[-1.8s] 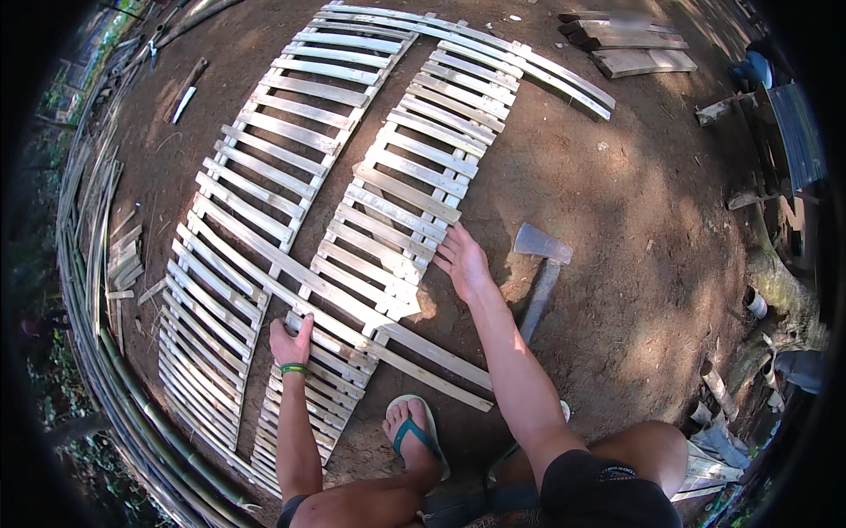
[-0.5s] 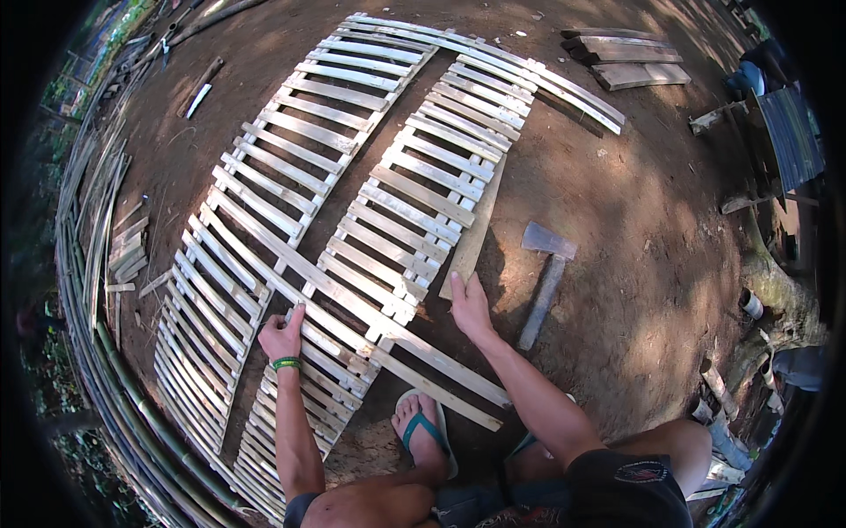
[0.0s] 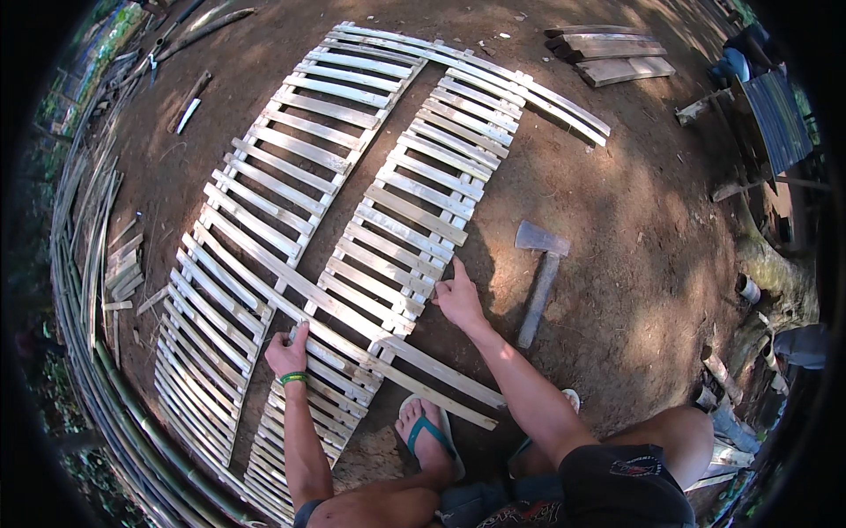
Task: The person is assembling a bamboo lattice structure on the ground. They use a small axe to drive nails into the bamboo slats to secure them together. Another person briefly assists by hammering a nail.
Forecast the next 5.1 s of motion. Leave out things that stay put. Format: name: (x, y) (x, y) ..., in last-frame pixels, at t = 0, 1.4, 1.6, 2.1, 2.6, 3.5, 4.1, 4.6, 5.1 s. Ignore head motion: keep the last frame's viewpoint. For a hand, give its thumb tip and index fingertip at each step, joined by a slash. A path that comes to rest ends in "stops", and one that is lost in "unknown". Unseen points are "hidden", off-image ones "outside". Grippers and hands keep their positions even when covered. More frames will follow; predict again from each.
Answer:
small axe with wooden handle: (545, 271) (545, 271) (545, 271) (557, 254) (494, 217) (481, 250) (478, 238) (464, 207) (466, 236)
left hand: (303, 324)/(290, 341) (320, 311)/(285, 315) (388, 301)/(352, 265) (417, 304)/(386, 259) (432, 307)/(386, 260) stops
right hand: (439, 283)/(449, 262) (440, 250)/(449, 251) (461, 252)/(475, 250) (556, 271)/(566, 273) (497, 224)/(500, 245) (481, 256)/(500, 263) (474, 241)/(493, 252) (460, 212)/(474, 221) (461, 240)/(481, 248)

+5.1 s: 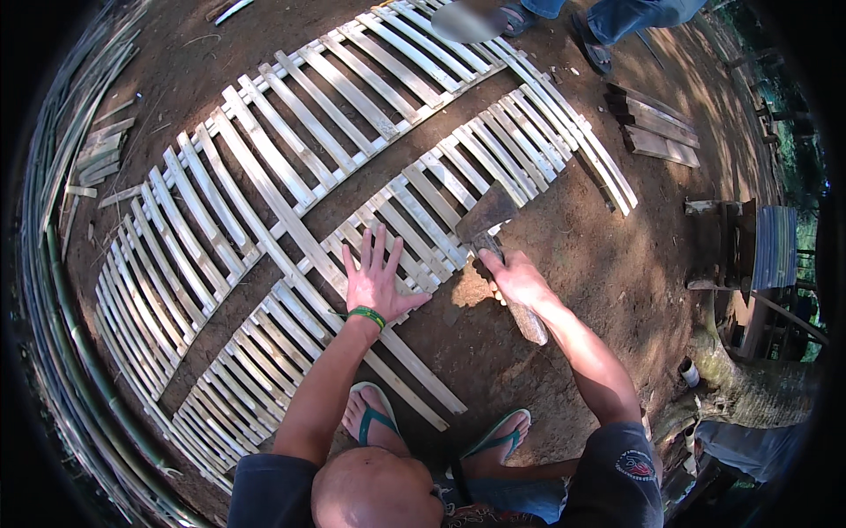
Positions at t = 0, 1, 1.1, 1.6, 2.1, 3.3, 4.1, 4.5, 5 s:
small axe with wooden handle: (492, 247) (605, 263) (612, 265) (521, 206) stops
right hand: (485, 248)/(494, 260) (541, 280)/(568, 271) (540, 280)/(567, 271) (538, 279)/(567, 272) (557, 292)/(574, 291) (550, 296)/(573, 293) stops

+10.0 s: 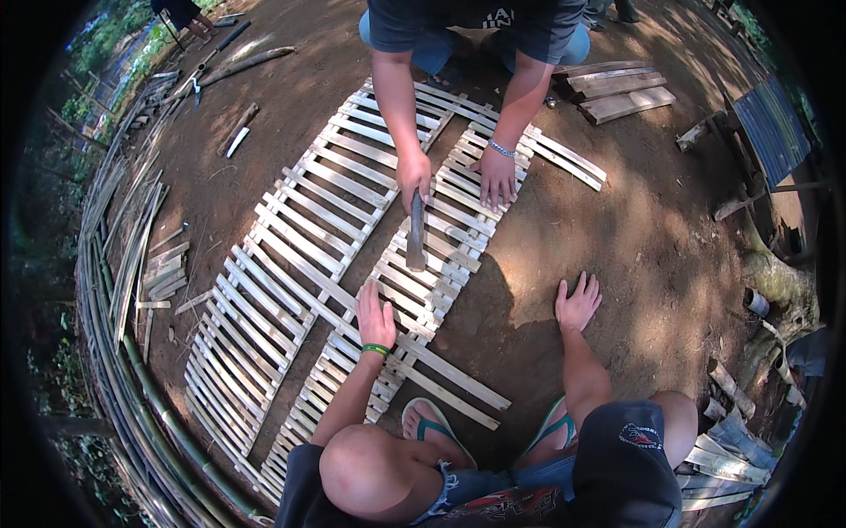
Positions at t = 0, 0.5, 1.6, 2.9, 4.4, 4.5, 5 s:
small axe with wooden handle: (416, 230) (416, 230) (499, 249) (549, 256) (435, 311) (431, 307) (439, 314)
left hand: (390, 303)/(373, 282) (393, 320)/(369, 296) (445, 333)/(415, 293) (436, 344)/(420, 325) (442, 357)/(403, 326) stops

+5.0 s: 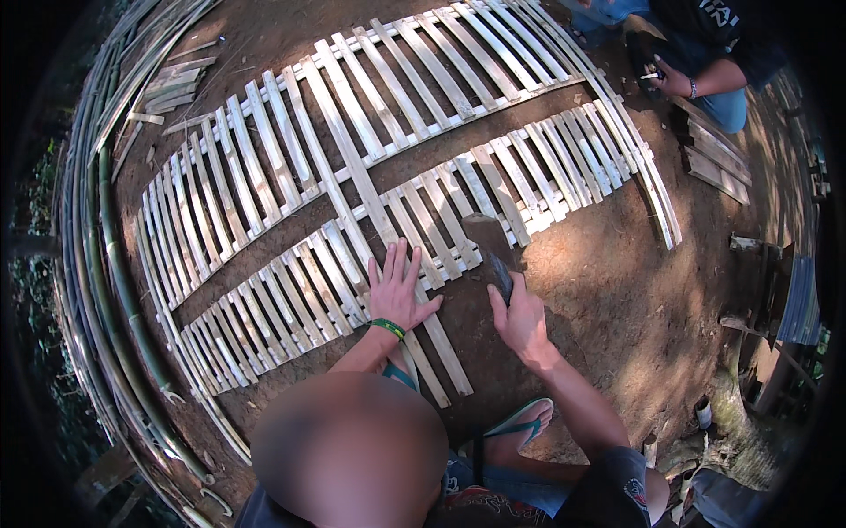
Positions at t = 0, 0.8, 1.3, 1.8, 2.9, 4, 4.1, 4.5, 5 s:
small axe with wooden handle: (496, 261) (492, 287) (514, 296) (590, 300) (605, 296) (615, 286) (615, 285) (583, 287) (575, 268)
bamboo slat lattice panel: (348, 186) (348, 186) (348, 186) (348, 186) (361, 200) (343, 181) (344, 181) (380, 210) (380, 210)
left hand: (439, 302)/(416, 249) (436, 299)/(416, 247) (438, 297)/(414, 247) (439, 319)/(391, 281) (401, 317)/(397, 323) (364, 308)/(359, 316) (365, 308)/(359, 317) (466, 261)/(442, 228) (501, 257)/(486, 214)
right hand: (490, 292)/(506, 284) (497, 314)/(513, 307) (511, 317)/(524, 309) (592, 323)/(605, 316) (441, 348)/(438, 335) (608, 311)/(625, 300) (606, 312)/(621, 299) (580, 327)/(587, 308) (576, 297)/(587, 275)

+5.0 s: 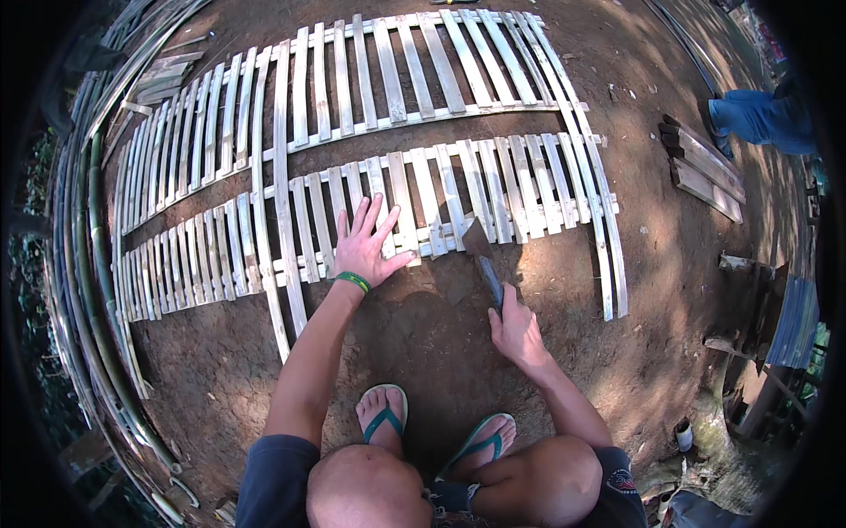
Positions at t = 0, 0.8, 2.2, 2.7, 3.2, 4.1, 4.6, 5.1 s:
small axe with wooden handle: (488, 271) (481, 245) (537, 261) (508, 254) (539, 222) (545, 250) (558, 215) (547, 240)
left hand: (408, 258)/(393, 207) (411, 256)/(397, 206) (406, 271)/(386, 223) (405, 268)/(384, 218) (402, 272)/(378, 204) (399, 268)/(387, 226) (387, 260)/(382, 226) (426, 249)/(413, 189)
right hand: (493, 309)/(508, 282) (489, 268)/(498, 260) (522, 288)/(525, 293) (509, 286)/(524, 279) (526, 247)/(525, 256) (529, 263)/(533, 266) (539, 218)/(539, 223) (532, 260)/(537, 261)

